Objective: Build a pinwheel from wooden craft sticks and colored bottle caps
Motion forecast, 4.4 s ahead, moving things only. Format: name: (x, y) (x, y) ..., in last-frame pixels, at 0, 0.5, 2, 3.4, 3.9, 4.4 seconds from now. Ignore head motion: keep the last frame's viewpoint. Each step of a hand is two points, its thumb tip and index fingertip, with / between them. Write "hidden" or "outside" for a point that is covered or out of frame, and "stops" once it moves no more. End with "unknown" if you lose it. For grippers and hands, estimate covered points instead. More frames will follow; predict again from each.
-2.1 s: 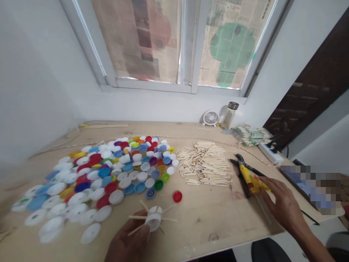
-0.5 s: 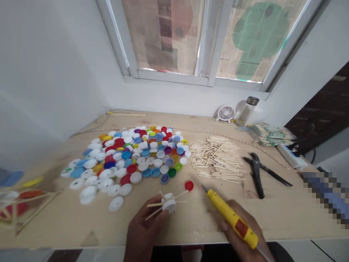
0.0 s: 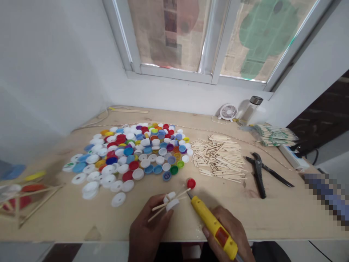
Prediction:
yellow hot glue gun: (212, 225) (211, 223) (209, 221) (223, 222) (271, 184) (268, 181)
right hand: (207, 230)/(210, 231) (206, 229)/(209, 231) (206, 224)/(211, 229) (218, 222)/(221, 224) (275, 187)/(268, 180) (275, 188)/(268, 175)

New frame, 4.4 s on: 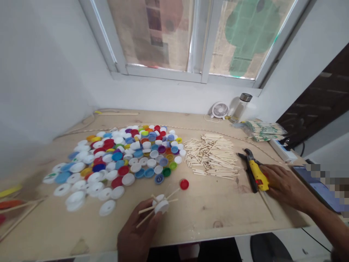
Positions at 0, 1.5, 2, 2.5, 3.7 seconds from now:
red bottle cap: (184, 184) (182, 189) (178, 195) (177, 197) (177, 201)
left hand: (159, 209)/(153, 203) (161, 210)/(158, 205) (162, 212)/(159, 206) stops
right hand: (266, 181)/(259, 169) (186, 195)/(181, 187) (180, 202)/(174, 191) (181, 207)/(175, 190) (177, 206)/(173, 200)

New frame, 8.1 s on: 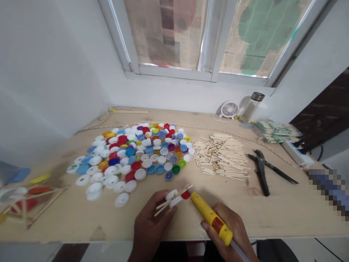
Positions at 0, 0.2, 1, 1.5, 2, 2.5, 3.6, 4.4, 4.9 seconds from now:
white cap hub with wooden stick spokes: (173, 199) (173, 199) (173, 198) (172, 198) (174, 198) (170, 199) (151, 203) (160, 203) (170, 208)
yellow hot glue gun: (210, 217) (211, 216) (213, 214) (224, 212) (277, 178) (270, 177) stops
red bottle cap: (186, 194) (186, 194) (186, 194) (186, 195) (187, 195) (185, 196) (169, 200) (175, 200) (184, 207)
dark green bottle cap: (176, 170) (176, 170) (176, 170) (176, 170) (176, 170) (176, 170) (176, 170) (192, 178) (191, 195)
left hand: (174, 204)/(171, 196) (174, 204)/(171, 197) (173, 204)/(169, 196) (173, 205)/(168, 196) (177, 204)/(170, 196) (171, 202)/(165, 193) (148, 206)/(149, 196) (159, 206)/(157, 197) (171, 213)/(167, 205)
right hand: (203, 224)/(212, 228) (204, 222)/(212, 226) (205, 220)/(215, 226) (217, 217)/(223, 219) (273, 181)/(273, 174) (276, 179)/(268, 175) (181, 175)/(178, 170) (191, 183)/(187, 174) (191, 203)/(184, 193)

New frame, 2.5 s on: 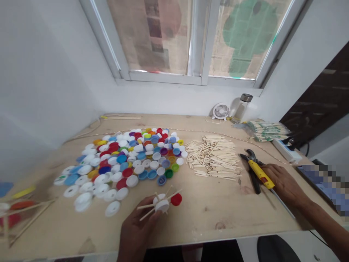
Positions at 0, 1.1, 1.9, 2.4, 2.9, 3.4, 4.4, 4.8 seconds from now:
white cap hub with wooden stick spokes: (161, 204) (141, 210) (150, 208) (160, 213) (161, 215) (163, 214) stops
red bottle cap: (176, 199) (160, 205) (165, 205) (174, 211) (175, 217) (177, 218) (179, 219) (180, 219)
dark green bottle cap: (169, 174) (169, 174) (183, 181) (181, 199) (182, 205) stops
left hand: (161, 207)/(156, 199) (137, 212)/(139, 203) (148, 212)/(148, 203) (160, 219)/(157, 210) (161, 220)/(158, 211) (164, 216)/(163, 210) (164, 209)/(164, 204) (165, 212)/(164, 204)
right hand: (266, 177)/(259, 173) (172, 179)/(170, 174) (182, 186)/(177, 178) (180, 207)/(173, 196) (180, 215)/(175, 204) (182, 212)/(177, 206) (189, 209)/(184, 195) (185, 211)/(180, 198)

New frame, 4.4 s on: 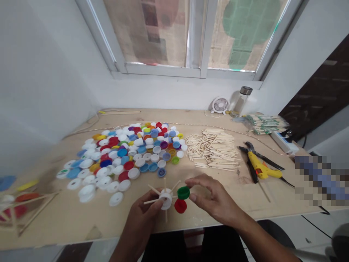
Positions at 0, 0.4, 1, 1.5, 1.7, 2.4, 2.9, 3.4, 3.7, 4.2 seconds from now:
white cap hub with wooden stick spokes: (166, 199) (167, 200) (167, 202) (173, 218) (174, 216) (161, 206) (158, 207) (160, 200) (166, 195) (166, 190)
red bottle cap: (181, 206) (181, 206) (181, 209) (182, 232) (182, 232) (168, 218) (165, 219) (168, 213) (175, 206) (177, 198)
dark green bottle cap: (183, 193) (184, 193) (185, 196) (191, 217) (192, 216) (178, 211) (176, 211) (177, 204) (184, 200) (184, 189)
pale blue bottle cap: (166, 156) (166, 156) (166, 156) (166, 156) (166, 156) (166, 156) (169, 161) (184, 180) stops
left hand: (166, 197)/(166, 193) (167, 199)/(166, 193) (166, 201)/(167, 195) (175, 221)/(174, 217) (175, 220)/(175, 212) (160, 212)/(162, 202) (156, 212)/(160, 203) (160, 203)/(159, 197) (165, 199)/(162, 189) (166, 195)/(162, 189)
right hand: (190, 196)/(185, 183) (186, 198)/(181, 186) (186, 202)/(183, 190) (182, 224)/(177, 195) (180, 222)/(174, 192) (173, 167)/(168, 164) (167, 165)/(167, 160) (184, 186)/(179, 179) (213, 175)/(207, 165) (269, 174)/(262, 163)

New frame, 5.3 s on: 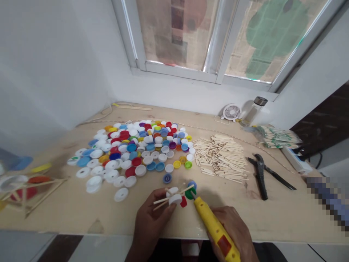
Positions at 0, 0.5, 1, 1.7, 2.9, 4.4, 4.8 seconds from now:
yellow hot glue gun: (216, 229) (209, 227) (209, 222) (209, 220) (208, 221) (270, 202) (272, 188)
right hand: (213, 236)/(209, 222) (210, 232)/(206, 225) (210, 224)/(207, 227) (210, 221)/(209, 226) (213, 223)/(210, 227) (268, 203)/(262, 195) (277, 191)/(269, 184)

